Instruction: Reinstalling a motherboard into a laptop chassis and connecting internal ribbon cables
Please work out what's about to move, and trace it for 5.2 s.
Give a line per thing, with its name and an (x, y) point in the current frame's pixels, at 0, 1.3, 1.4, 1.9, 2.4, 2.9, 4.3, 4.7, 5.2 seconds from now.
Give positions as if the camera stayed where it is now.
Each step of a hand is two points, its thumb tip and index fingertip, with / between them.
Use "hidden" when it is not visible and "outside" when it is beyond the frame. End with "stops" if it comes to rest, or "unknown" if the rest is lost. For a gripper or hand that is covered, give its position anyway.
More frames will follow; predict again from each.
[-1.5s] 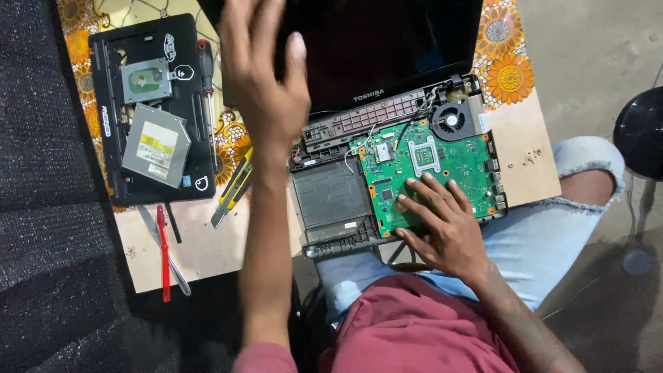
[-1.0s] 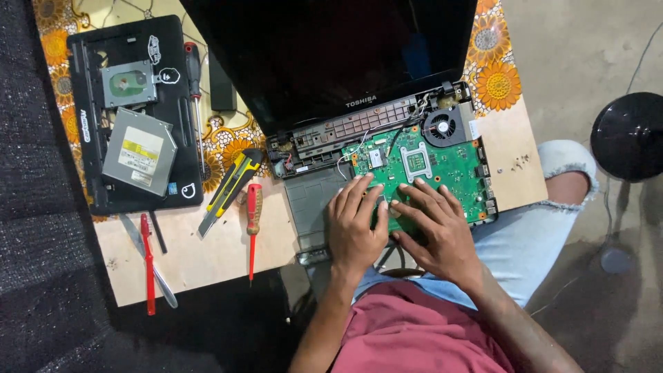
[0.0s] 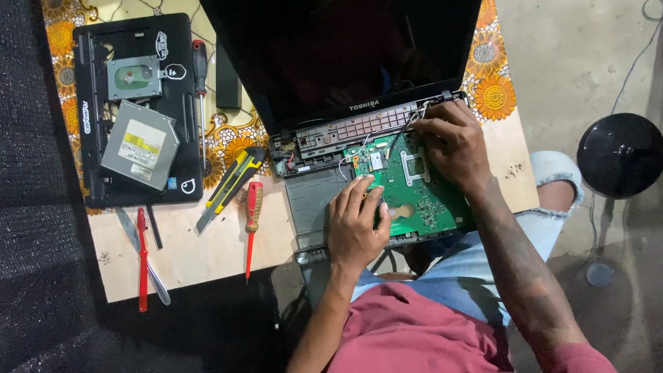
right hand: (419, 128)/(411, 130) (420, 123)/(414, 129) (419, 121)/(414, 128) (423, 126)/(415, 130) (421, 129)/(415, 134) (423, 132)/(416, 131) (435, 130)/(431, 133) (436, 127)/(433, 122) (434, 128)/(426, 121)

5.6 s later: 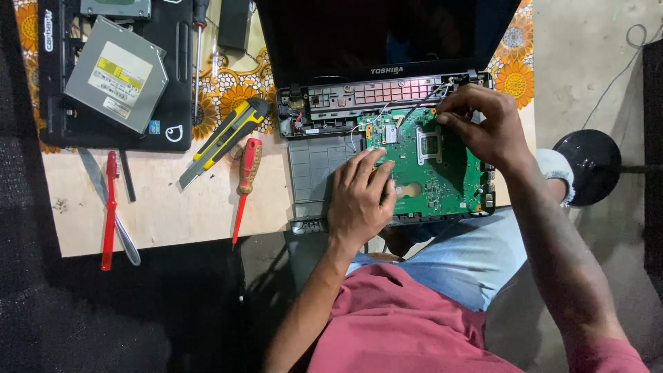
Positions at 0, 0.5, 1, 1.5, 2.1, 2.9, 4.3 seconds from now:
left hand: (389, 177)/(392, 162) (389, 179)/(392, 164) (415, 139)/(412, 131) (431, 116)/(423, 120) (429, 115)/(426, 119) (422, 119)/(423, 117) (421, 119)/(422, 112)
right hand: (436, 118)/(440, 114) (437, 123)/(442, 115) (433, 113)/(444, 122) (434, 119)/(437, 124) (433, 123)/(432, 116) (431, 113)/(432, 111) (438, 93)/(429, 102)

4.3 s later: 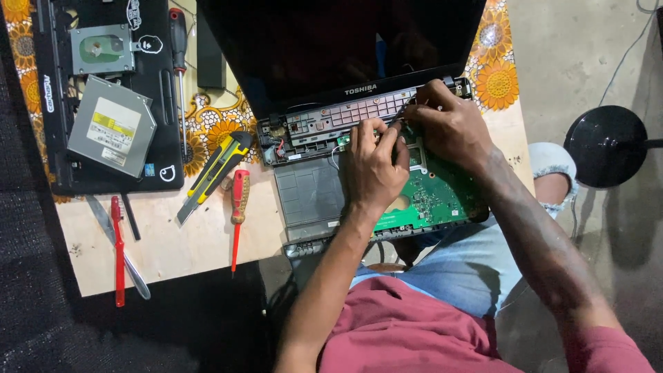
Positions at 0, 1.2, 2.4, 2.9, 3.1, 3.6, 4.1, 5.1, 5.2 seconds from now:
black display cable: (399, 116) (400, 111) (393, 115) (396, 111) (396, 111) (396, 111) (396, 111) (380, 118) (381, 118)
left hand: (398, 138)/(399, 131) (398, 141)/(397, 127) (393, 151)/(390, 128) (385, 144)/(389, 123) (381, 152)/(386, 118) (374, 148)/(386, 120) (384, 136)/(386, 132) (375, 133)/(381, 124) (374, 133)/(380, 125)
right hand: (416, 110)/(408, 119) (418, 119)/(414, 123) (404, 124)/(406, 121) (410, 126)/(414, 132) (418, 127)/(416, 135) (423, 127)/(423, 129) (417, 132)/(416, 129) (388, 127)/(386, 119) (389, 127)/(385, 121)

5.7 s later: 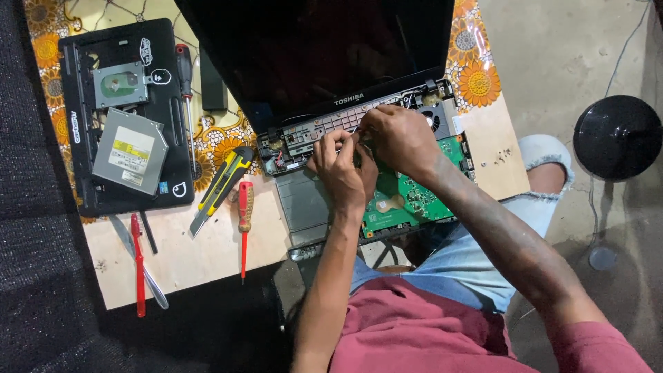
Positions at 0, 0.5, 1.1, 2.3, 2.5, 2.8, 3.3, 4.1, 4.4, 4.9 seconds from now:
black display cable: (363, 130) (366, 121) (367, 112) (366, 114) stops

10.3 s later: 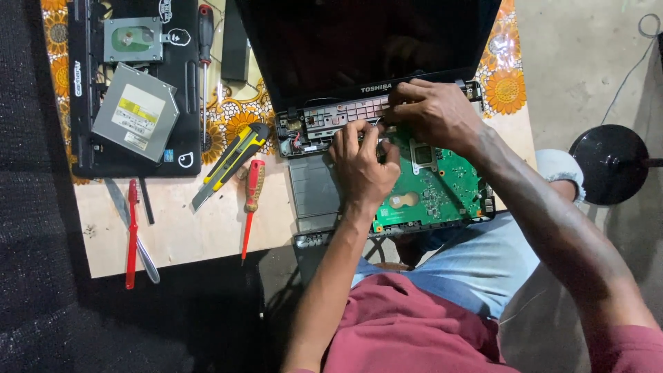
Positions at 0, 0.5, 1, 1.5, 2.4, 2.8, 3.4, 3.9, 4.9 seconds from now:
right hand: (401, 113)/(404, 124) (402, 113)/(403, 124) (400, 121)/(407, 125) (396, 121)/(400, 125) (390, 126)/(395, 132) (392, 132)/(398, 132) (387, 132)/(392, 133) (392, 132)/(400, 130) (387, 145)/(398, 130)

